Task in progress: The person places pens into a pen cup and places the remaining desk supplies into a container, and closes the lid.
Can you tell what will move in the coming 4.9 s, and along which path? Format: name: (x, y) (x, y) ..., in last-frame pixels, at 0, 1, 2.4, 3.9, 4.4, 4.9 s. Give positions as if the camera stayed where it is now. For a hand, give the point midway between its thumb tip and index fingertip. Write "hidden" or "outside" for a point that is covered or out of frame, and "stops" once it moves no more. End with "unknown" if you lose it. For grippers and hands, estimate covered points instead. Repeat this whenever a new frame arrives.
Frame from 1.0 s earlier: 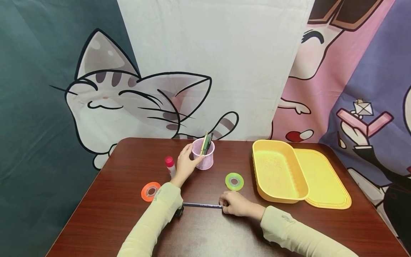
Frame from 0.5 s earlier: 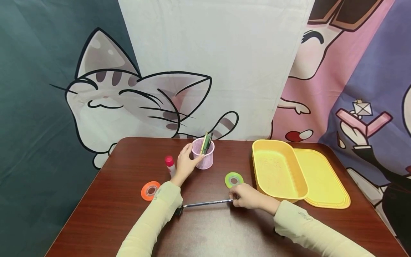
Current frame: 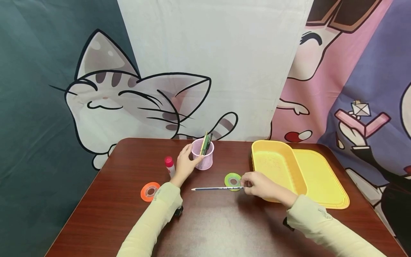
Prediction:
blue pencil with white end: (218, 188) (226, 152) (218, 138) (212, 142) stops
right hand: (244, 190) (249, 151) (234, 122) (218, 130) (225, 135) (240, 141)

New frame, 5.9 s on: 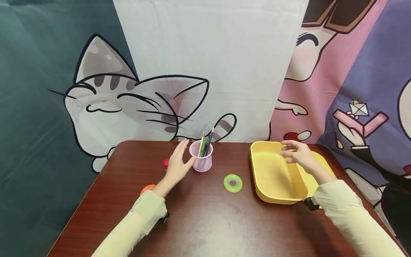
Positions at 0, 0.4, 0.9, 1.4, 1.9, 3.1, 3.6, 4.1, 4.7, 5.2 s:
glue stick with red cap: (167, 166) (167, 166) (167, 166) (167, 166) (170, 171) (180, 166) (199, 163) (220, 161) (244, 160) (262, 162)
left hand: (191, 149) (180, 150) (165, 154) (162, 162) (166, 166) (178, 164) (198, 161) (218, 159) (244, 156) (262, 160)
right hand: (281, 148) (291, 152) (298, 159) (301, 166) stops

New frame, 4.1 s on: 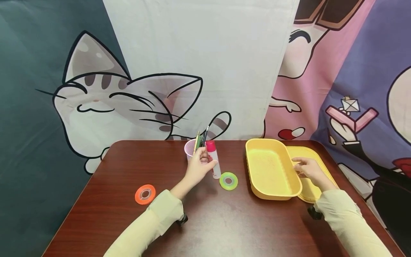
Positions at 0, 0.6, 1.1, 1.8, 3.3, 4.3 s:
glue stick with red cap: (214, 159) (239, 158) (256, 160) (270, 172) (276, 179) (278, 181)
left hand: (213, 157) (239, 154) (256, 158) (272, 169) (278, 177) (276, 169)

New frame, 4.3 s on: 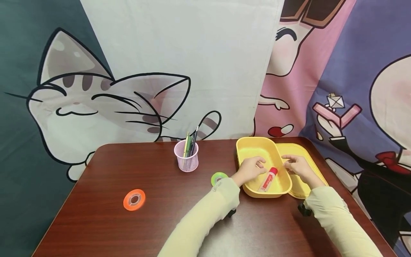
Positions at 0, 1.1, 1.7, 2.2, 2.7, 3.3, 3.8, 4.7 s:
green tape roll: (219, 179) (219, 179) (220, 181) (220, 181) (220, 170) (234, 160) (248, 162) (256, 168)
left hand: (266, 167) (227, 175) (221, 183) (219, 185) (219, 173) (234, 163) (248, 164) (257, 171)

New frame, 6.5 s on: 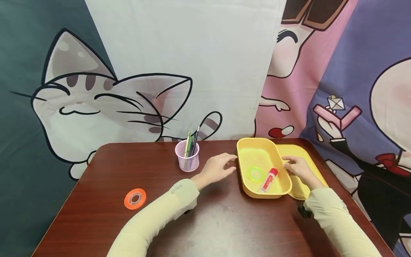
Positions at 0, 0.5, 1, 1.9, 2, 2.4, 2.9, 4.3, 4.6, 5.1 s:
orange tape roll: (135, 199) (135, 199) (135, 199) (135, 199) (135, 199) (135, 199) (134, 198) (160, 184) (175, 177) (194, 169)
left hand: (236, 163) (213, 159) (185, 162) (142, 188) (140, 191) (135, 198) (133, 200) (158, 184) (172, 178) (194, 170)

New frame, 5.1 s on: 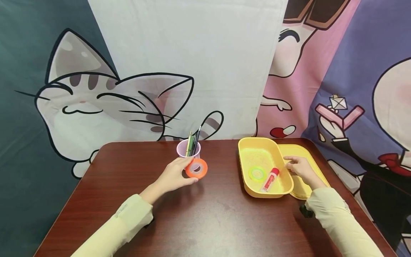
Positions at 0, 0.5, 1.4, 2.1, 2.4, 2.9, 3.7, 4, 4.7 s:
orange tape roll: (196, 168) (216, 162) (243, 157) (247, 155) (246, 152) (250, 154) stops
left hand: (195, 169) (216, 162) (244, 157) (248, 156) (248, 152) (253, 155) (250, 150) (245, 149) (241, 160)
right hand: (286, 162) (286, 162) (286, 162) (286, 162) (286, 162) (285, 162) (285, 162) (292, 159) (315, 169)

